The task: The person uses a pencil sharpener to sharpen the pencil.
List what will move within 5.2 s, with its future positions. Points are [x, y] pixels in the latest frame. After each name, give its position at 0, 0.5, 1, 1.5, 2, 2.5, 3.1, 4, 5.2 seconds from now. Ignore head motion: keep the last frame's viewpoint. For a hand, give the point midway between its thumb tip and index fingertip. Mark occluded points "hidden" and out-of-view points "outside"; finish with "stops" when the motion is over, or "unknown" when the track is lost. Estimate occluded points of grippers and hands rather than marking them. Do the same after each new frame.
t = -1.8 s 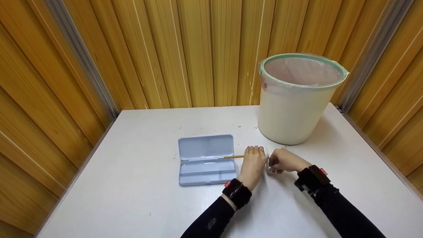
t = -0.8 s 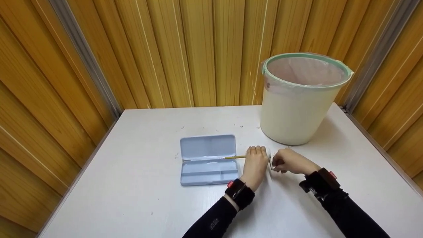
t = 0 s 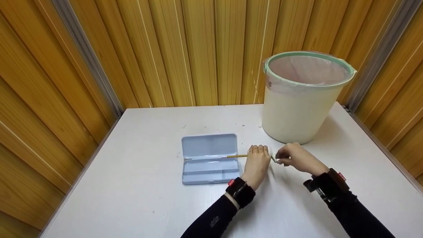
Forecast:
right hand: [281, 164] [279, 156] [277, 148] [273, 145] [272, 147] [276, 162] [276, 171] [279, 157] [272, 147]

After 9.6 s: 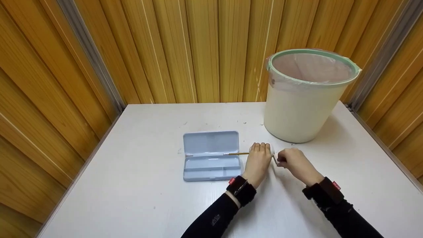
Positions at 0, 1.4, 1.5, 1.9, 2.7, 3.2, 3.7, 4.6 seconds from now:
right hand: [281, 167] [275, 144] [274, 145] [277, 155] [280, 171] [281, 167] [281, 158] [275, 147]

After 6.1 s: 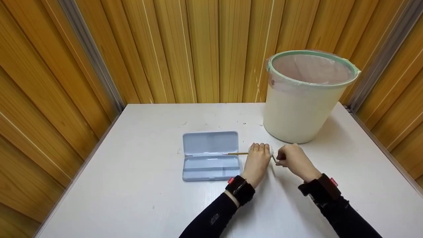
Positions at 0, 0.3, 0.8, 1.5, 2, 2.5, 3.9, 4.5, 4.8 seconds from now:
right hand: [280, 165] [280, 160] [278, 148] [277, 154] [276, 168] [278, 171] [279, 159] [278, 146] [275, 147]

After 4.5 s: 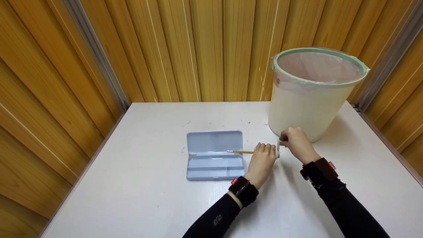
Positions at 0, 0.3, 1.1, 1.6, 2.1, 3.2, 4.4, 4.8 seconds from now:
right hand: [283, 146] [280, 147] [281, 168] [286, 163] [283, 145] [281, 167] [284, 149] [282, 143]

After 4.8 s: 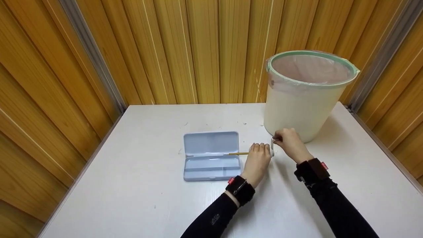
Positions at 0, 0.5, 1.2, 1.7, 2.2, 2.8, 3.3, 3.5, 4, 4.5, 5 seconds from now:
left hand: [268, 151] [268, 151] [268, 151] [268, 151] [268, 151] [268, 151] [267, 151] [268, 151] [268, 152] [257, 152] [249, 158]
right hand: [277, 144] [275, 151] [279, 169] [282, 161] [279, 147] [275, 143] [276, 153] [275, 159] [276, 162] [276, 164] [262, 151]

